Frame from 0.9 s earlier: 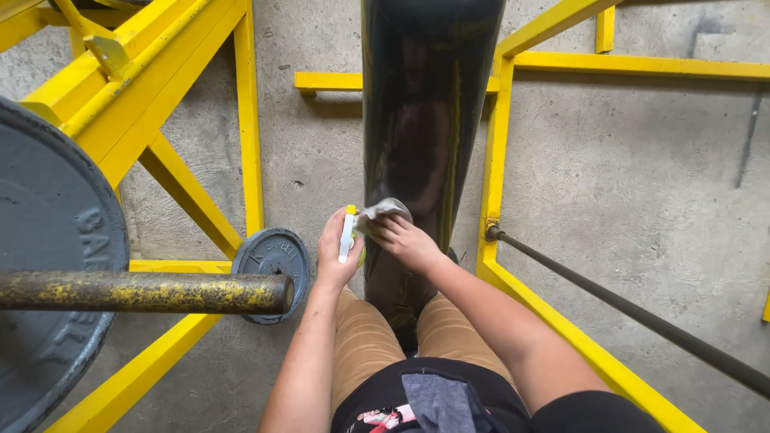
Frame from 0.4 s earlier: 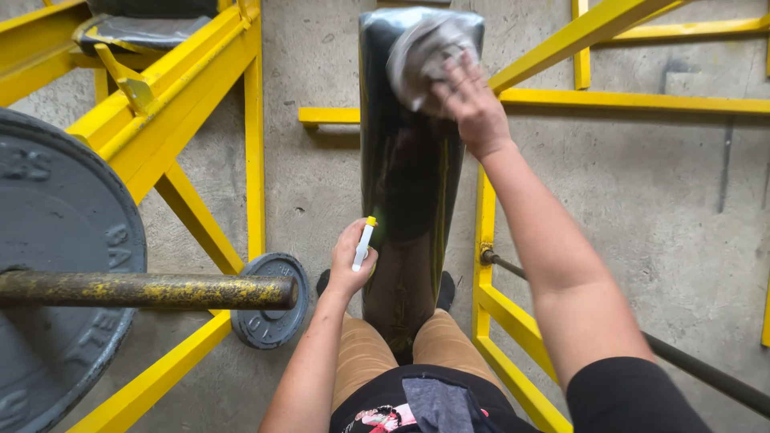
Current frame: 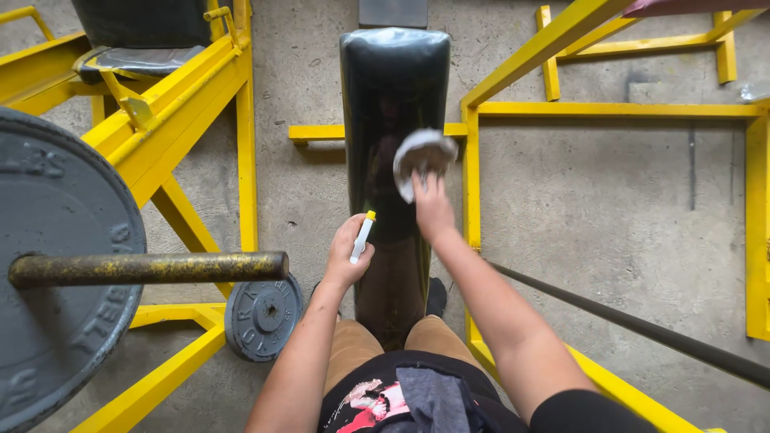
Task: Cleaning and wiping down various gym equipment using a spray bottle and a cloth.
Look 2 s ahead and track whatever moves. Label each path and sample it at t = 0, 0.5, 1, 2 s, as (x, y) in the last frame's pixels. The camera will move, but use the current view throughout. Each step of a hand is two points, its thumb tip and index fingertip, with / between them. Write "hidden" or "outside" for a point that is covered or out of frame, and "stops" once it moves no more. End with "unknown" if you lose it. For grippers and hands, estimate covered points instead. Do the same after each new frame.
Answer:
spray bottle with white trigger and yellow nozzle: (361, 239) (369, 244) (361, 243) (368, 195)
white cleaning cloth: (422, 159) (402, 228) (393, 240) (337, 83)
left hand: (367, 245)/(369, 218) (369, 253)/(376, 229) (360, 251)/(370, 227) (374, 199)/(372, 168)
right hand: (428, 201)/(415, 171) (410, 235)/(406, 223) (396, 241)/(386, 235) (354, 103)/(330, 62)

